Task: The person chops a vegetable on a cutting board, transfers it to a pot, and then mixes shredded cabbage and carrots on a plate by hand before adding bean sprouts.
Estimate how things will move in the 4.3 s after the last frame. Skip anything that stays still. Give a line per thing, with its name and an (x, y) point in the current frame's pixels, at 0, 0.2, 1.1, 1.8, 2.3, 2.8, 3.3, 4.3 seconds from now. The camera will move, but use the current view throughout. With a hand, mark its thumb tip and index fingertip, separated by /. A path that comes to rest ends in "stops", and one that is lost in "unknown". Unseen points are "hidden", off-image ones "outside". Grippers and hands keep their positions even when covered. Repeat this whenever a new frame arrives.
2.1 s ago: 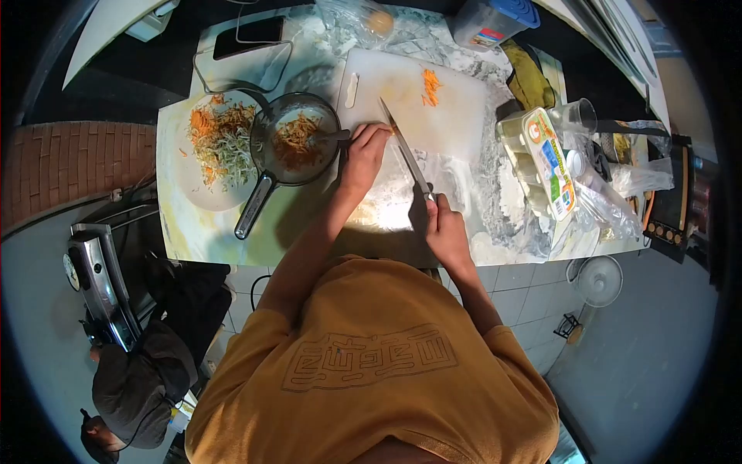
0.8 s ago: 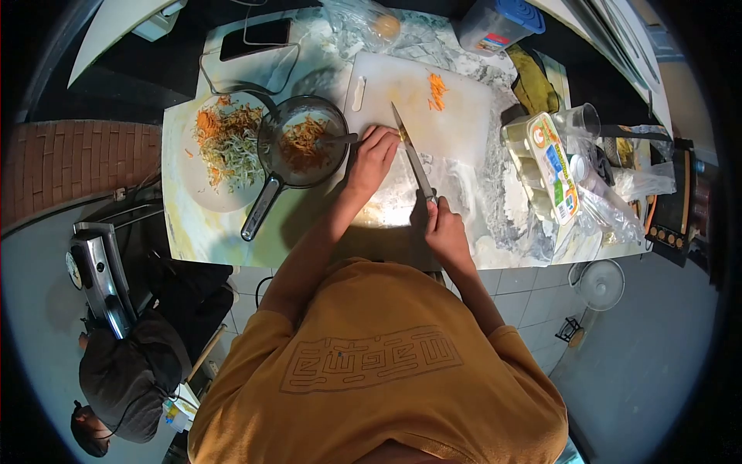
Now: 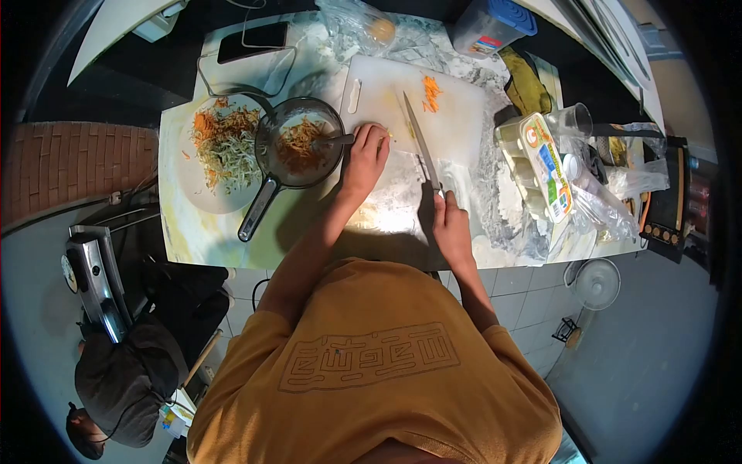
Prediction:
long kitchen knife: (425, 152) (474, 153) (476, 148) (476, 151) (417, 160) (418, 159) (412, 156) (406, 160)
right hand: (436, 193)/(443, 200) (469, 191)/(474, 198) (430, 142)/(425, 128) (471, 194)/(484, 188) (433, 198)/(433, 201) (430, 202)/(436, 207) (422, 196)/(427, 203) (417, 196)/(421, 198)

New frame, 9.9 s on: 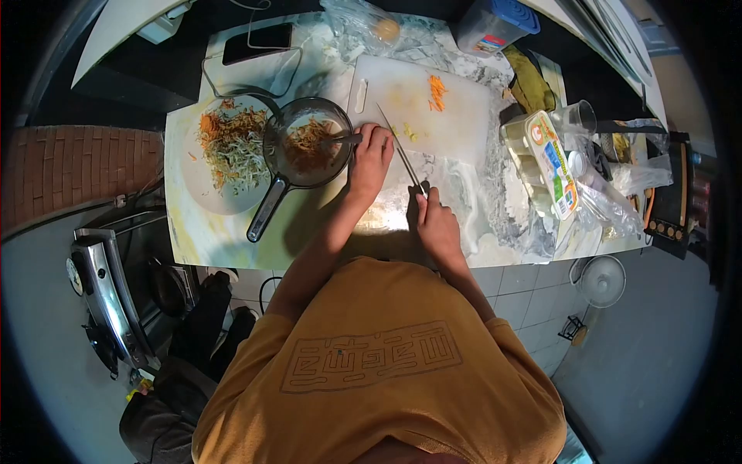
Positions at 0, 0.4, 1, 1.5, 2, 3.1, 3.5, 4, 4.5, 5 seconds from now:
long kitchen knife: (406, 160) (437, 152) (423, 169) (424, 170) (381, 168) (472, 135) (472, 110) (437, 143) stops
small yellow-green vegetable piece: (409, 133) (409, 133) (411, 135) (413, 141) (322, 146) (306, 149) hidden hidden hidden hidden
left hand: (389, 138)/(389, 133) (393, 133)/(396, 129) (403, 141)/(408, 114) (414, 146)/(415, 128) (328, 154)/(320, 132) (211, 210)/(201, 205) (197, 215)/(198, 213) (191, 214)/(185, 215) (192, 215)/(185, 215) (189, 200)/(188, 198)
right hand: (420, 194)/(430, 193) (449, 189)/(448, 190) (437, 197)/(429, 219) (441, 200)/(430, 219) (398, 193)/(411, 192) (476, 171)/(484, 170) (480, 150)/(490, 138) (207, 186)/(196, 184) (225, 153)/(218, 161) (216, 166)/(210, 164)

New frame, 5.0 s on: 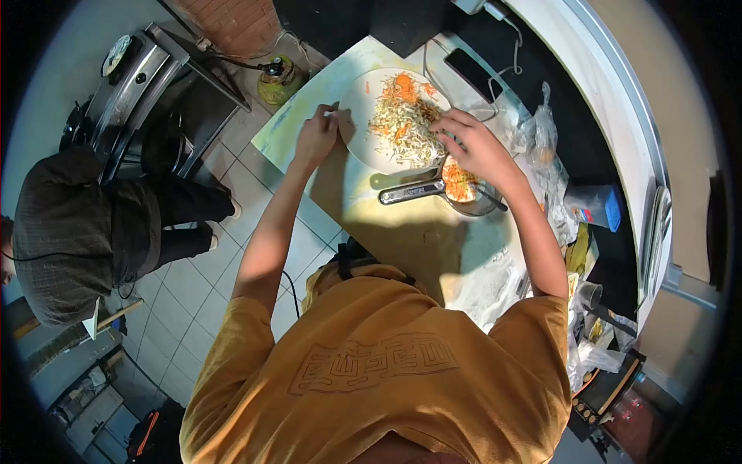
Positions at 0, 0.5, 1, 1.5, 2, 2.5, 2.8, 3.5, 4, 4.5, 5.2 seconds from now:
left hand: (336, 112)/(330, 108) (351, 130)/(344, 127) (313, 143)/(307, 138) (314, 139)/(307, 135) (314, 139)/(306, 142) (318, 118)/(315, 110) (328, 106)/(321, 106) stops
right hand: (443, 134)/(436, 126) (472, 135)/(464, 125) (408, 118)/(390, 110) (412, 115)/(396, 111) (444, 132)/(437, 127) (452, 146)/(450, 139) (380, 150)/(390, 135) (397, 131)/(399, 121) (408, 142)/(411, 136) (414, 152)/(421, 149) (427, 138)/(432, 135)

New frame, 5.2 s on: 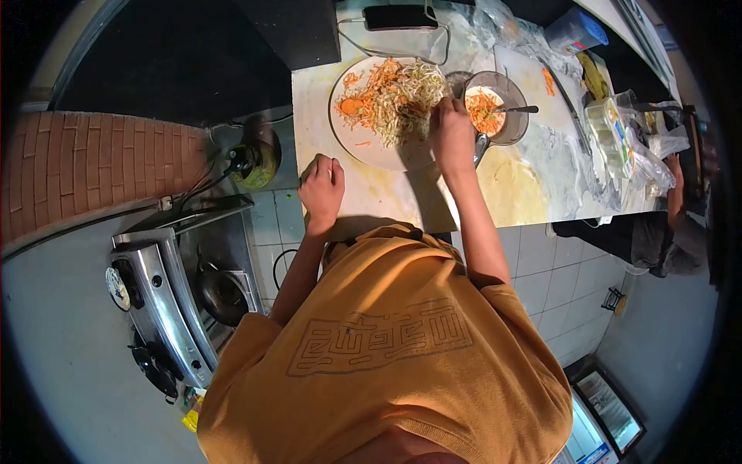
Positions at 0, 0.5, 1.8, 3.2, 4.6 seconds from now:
left hand: (334, 159)/(329, 166) (335, 159)/(330, 166) (382, 141)/(378, 140) (381, 148)/(379, 145) (358, 164)/(346, 144)
right hand: (438, 114)/(439, 108) (443, 127)/(445, 112) (422, 154)/(419, 145) (418, 155)/(415, 145) (427, 140)/(411, 126)

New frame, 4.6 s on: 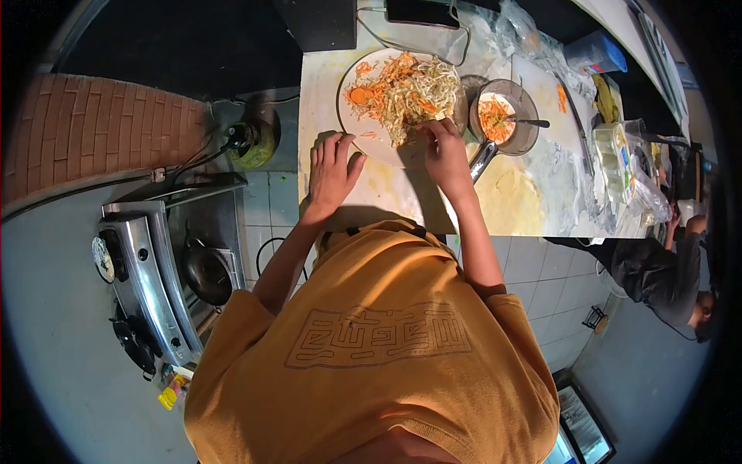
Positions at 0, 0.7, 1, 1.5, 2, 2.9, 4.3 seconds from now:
handful of bean sprouts: (400, 132) (394, 127) (397, 143) (401, 148) (404, 145) stops
right hand: (435, 140)/(421, 123) (400, 151)/(389, 129) (412, 167)/(401, 143) (425, 128)/(424, 115) (428, 134)/(429, 128) (427, 139)/(422, 130) (410, 164)/(402, 143)

